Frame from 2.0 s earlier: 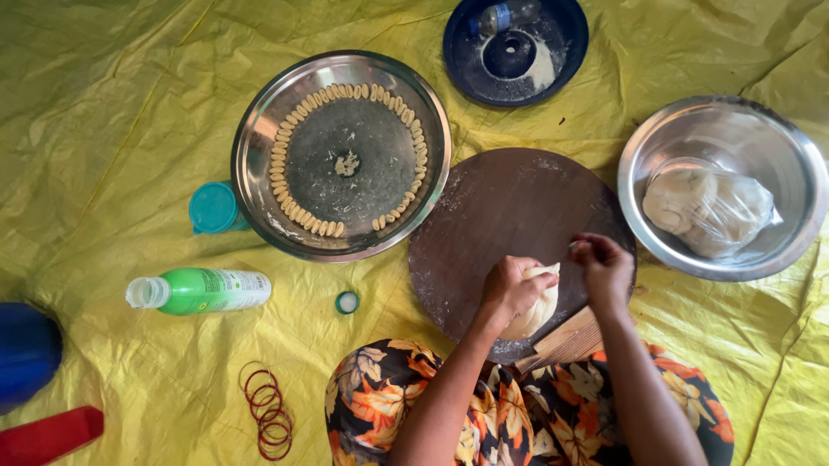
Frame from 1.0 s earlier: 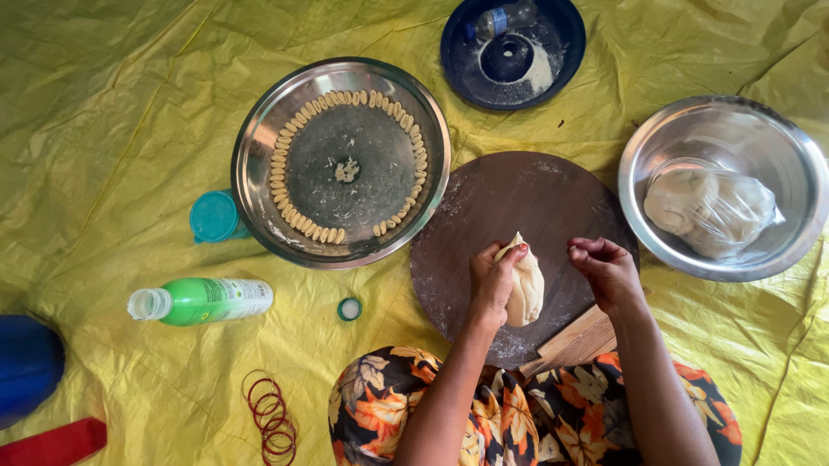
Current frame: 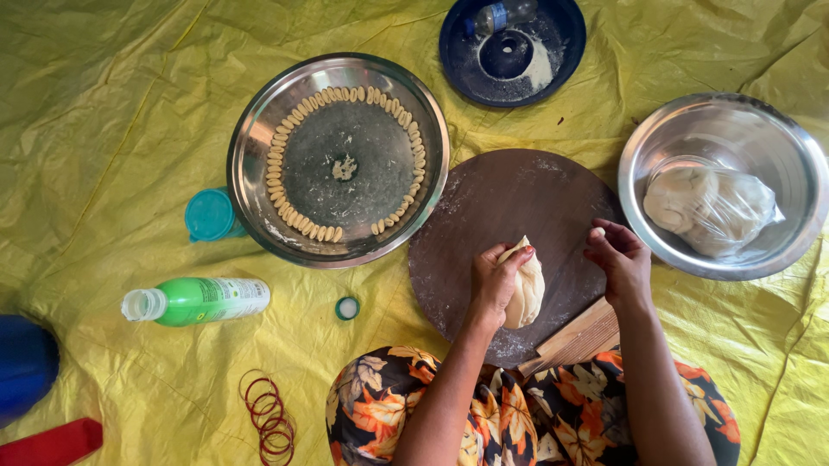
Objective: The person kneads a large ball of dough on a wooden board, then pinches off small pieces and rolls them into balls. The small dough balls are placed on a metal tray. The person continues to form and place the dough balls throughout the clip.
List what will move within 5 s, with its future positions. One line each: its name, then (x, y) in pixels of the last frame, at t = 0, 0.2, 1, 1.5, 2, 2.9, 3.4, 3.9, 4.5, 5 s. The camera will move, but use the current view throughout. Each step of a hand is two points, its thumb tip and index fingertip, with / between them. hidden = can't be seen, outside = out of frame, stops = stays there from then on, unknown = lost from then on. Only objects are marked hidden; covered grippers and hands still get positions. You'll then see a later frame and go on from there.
large lump of dough: (525, 287) (526, 298) (530, 297) (527, 310) (536, 285) (537, 314) (521, 294) stops
small dough ball: (597, 233) (587, 231) (572, 237) stops
small dough ball: hidden hidden hidden hidden (560, 268) (561, 250) (589, 244) (593, 237) stops
left hand: (529, 250)/(530, 253) (540, 258)/(542, 266) (563, 283)/(530, 260) (538, 271)/(548, 273) (559, 287)/(536, 279) (552, 288)/(542, 292) (522, 253)/(524, 256) stops
right hand: (595, 233)/(597, 222) (594, 230)/(605, 212) (548, 264)/(543, 261) (566, 286)/(555, 249) (554, 269)/(549, 264) (563, 255)/(556, 252) (593, 244)/(583, 228) (601, 240)/(594, 225) (597, 249)/(590, 221) (604, 236)/(598, 226)

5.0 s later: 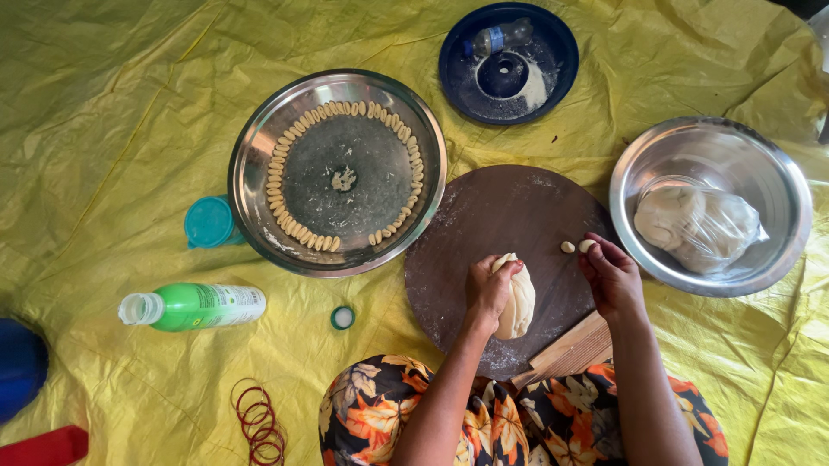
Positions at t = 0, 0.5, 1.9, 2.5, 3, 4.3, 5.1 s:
large lump of dough: (517, 300) (516, 301) (530, 304) (527, 299) (530, 289) (524, 283) (519, 306)
small dough ball: (587, 246) (582, 247) (546, 264) (541, 260) (556, 279) (551, 281) (537, 251)
left hand: (518, 263)/(518, 266) (516, 257)/(509, 249) (543, 274)/(538, 277) (537, 269)/(537, 268) (549, 288)/(540, 281) (542, 280)/(530, 274) (537, 278)/(524, 275)
right hand: (595, 247)/(590, 237) (590, 249)/(588, 243) (555, 272)/(556, 265) (547, 280)/(549, 272) (555, 281)/(554, 275) (555, 272)/(549, 291) (559, 270)/(557, 251)

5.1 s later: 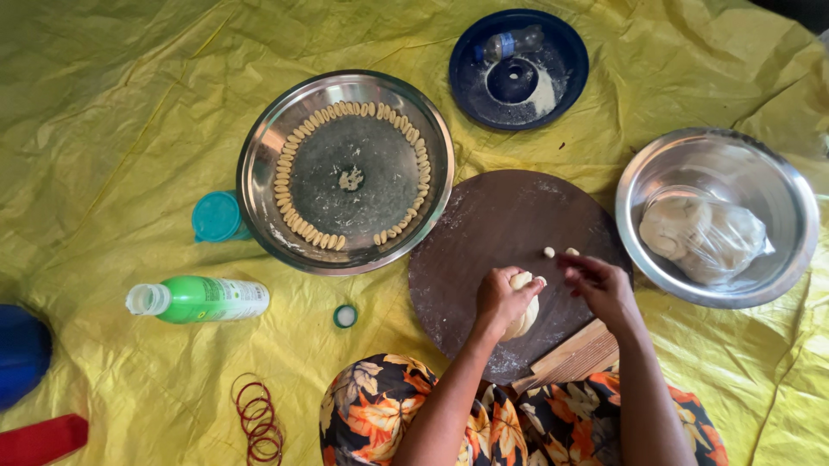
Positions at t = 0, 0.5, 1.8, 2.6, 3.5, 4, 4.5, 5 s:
large lump of dough: (523, 309) (531, 320) (537, 344) (530, 292) (528, 307) (523, 307) (522, 305) (529, 305)
small dough ball: hidden (559, 270) (596, 252) (550, 277) (555, 282) (546, 281) (539, 281) (560, 278)
left hand: (542, 281)/(529, 279) (558, 283)/(552, 282) (559, 297)/(532, 324) (550, 284)/(546, 269) (551, 285)/(530, 255) (540, 280)/(533, 274) (533, 282)/(526, 276) (555, 286)/(547, 269)
right hand: (565, 274)/(563, 255) (560, 278)/(551, 268) (588, 252)/(591, 250) (555, 280)/(551, 271) (559, 285)/(555, 276) (555, 286)/(550, 274) (544, 291)/(544, 274) (571, 280)/(569, 274)

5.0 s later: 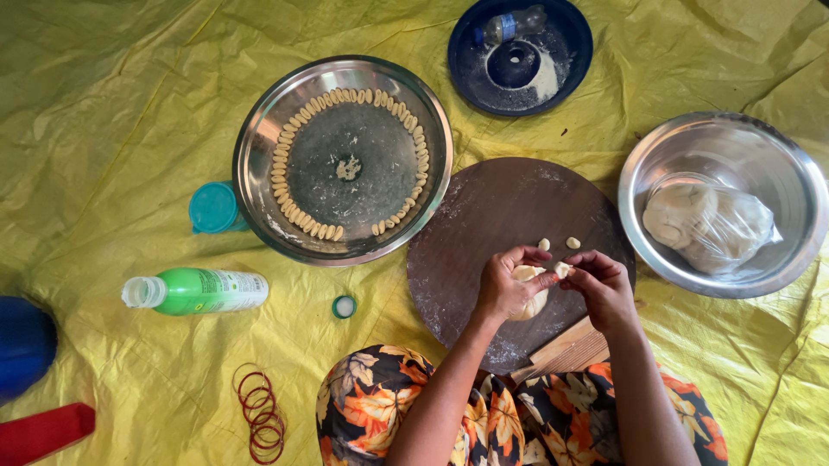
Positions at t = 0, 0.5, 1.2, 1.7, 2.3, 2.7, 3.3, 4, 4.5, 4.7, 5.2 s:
large lump of dough: (530, 296) (525, 296) (522, 306) (524, 311) (536, 305) (532, 300) (525, 316) (528, 302) stops
small dough ball: (562, 269) (544, 266) (552, 268) (565, 261) (546, 260) (533, 254) (552, 287) (554, 274) (561, 278) stops
left hand: (557, 277)/(549, 260) (547, 272)/(540, 263) (552, 276)/(543, 272) (551, 278)/(548, 273) (553, 268)/(547, 263) (537, 263)/(542, 256) (553, 296)/(552, 291) (551, 281)/(548, 269) (551, 288)/(550, 280) (548, 281)/(546, 276) (554, 285)/(546, 281)
right hand: (573, 271)/(572, 265) (547, 291)/(547, 252) (560, 279)/(559, 264) (575, 266)/(572, 249) (555, 268)/(557, 255) (544, 280)/(540, 260) (558, 293)/(548, 273) (555, 283)/(557, 261) (565, 279)/(559, 271) (562, 281)/(558, 261) (562, 270)/(555, 282)

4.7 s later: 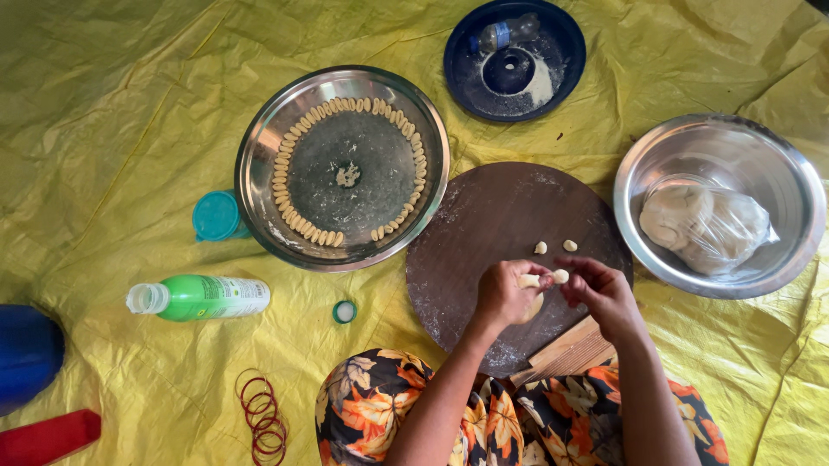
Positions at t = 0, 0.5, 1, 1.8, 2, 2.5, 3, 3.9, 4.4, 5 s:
large lump of dough: (531, 302) (532, 304) (532, 308) (524, 321) (524, 321) (524, 321) (524, 332) (518, 311) (522, 316) (527, 300)
small dough ball: (560, 276) (562, 281) (563, 279) (571, 261) stops
small dough ball: hidden hidden hidden hidden hidden hidden hidden (545, 280) (549, 284) (562, 274)
left hand: (549, 283)/(547, 277) (555, 286)/(548, 282) (556, 286)/(546, 283) (551, 288)/(551, 282) (556, 292)/(550, 269) (506, 253)/(495, 242) (552, 269)/(531, 306) (541, 273)/(537, 277) (539, 276)/(543, 281) (552, 277)/(551, 268)
right hand: (564, 282)/(559, 263) (565, 271)/(558, 284) (570, 265)/(559, 271) (550, 295)/(550, 272) (561, 281)/(558, 272) (530, 301)/(524, 285) (549, 281)/(549, 271) (551, 284)/(557, 273) (552, 288)/(548, 272) (566, 274)/(562, 266)

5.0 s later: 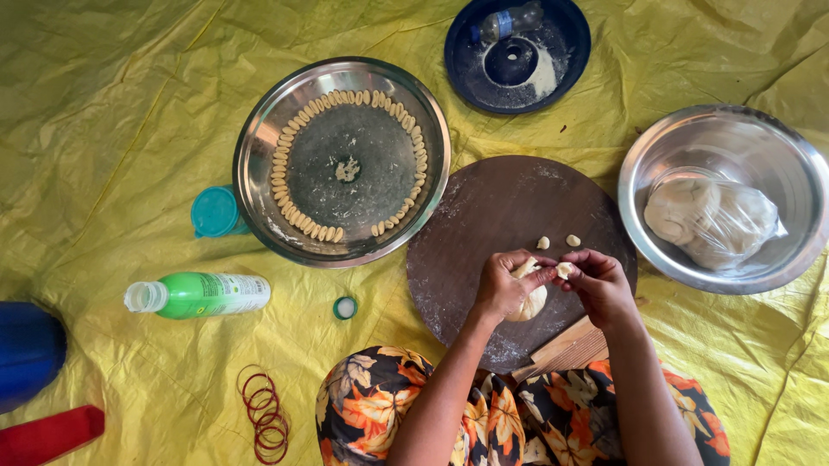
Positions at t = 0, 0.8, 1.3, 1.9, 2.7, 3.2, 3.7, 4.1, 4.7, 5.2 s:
small dough ball: (565, 269) (538, 270) (541, 276) (543, 273) (546, 253) (550, 253) (548, 256) (549, 269) (562, 280) (564, 279)
left hand: (555, 273)/(554, 264) (535, 266)/(531, 260) (541, 273)/(532, 268) (540, 273)/(530, 265) (545, 261)/(536, 257) (553, 265)/(544, 254) (549, 266)/(549, 248) (547, 276)/(547, 272) (559, 288)/(550, 276) (558, 275)/(556, 277)
right hand: (569, 269)/(565, 261) (542, 289)/(542, 253) (543, 283)/(543, 265) (545, 289)/(535, 260) (566, 259)/(559, 251) (560, 260)/(560, 250) (552, 265)/(547, 253) (563, 286)/(553, 251) (565, 287)/(559, 277) (568, 293)/(561, 269)

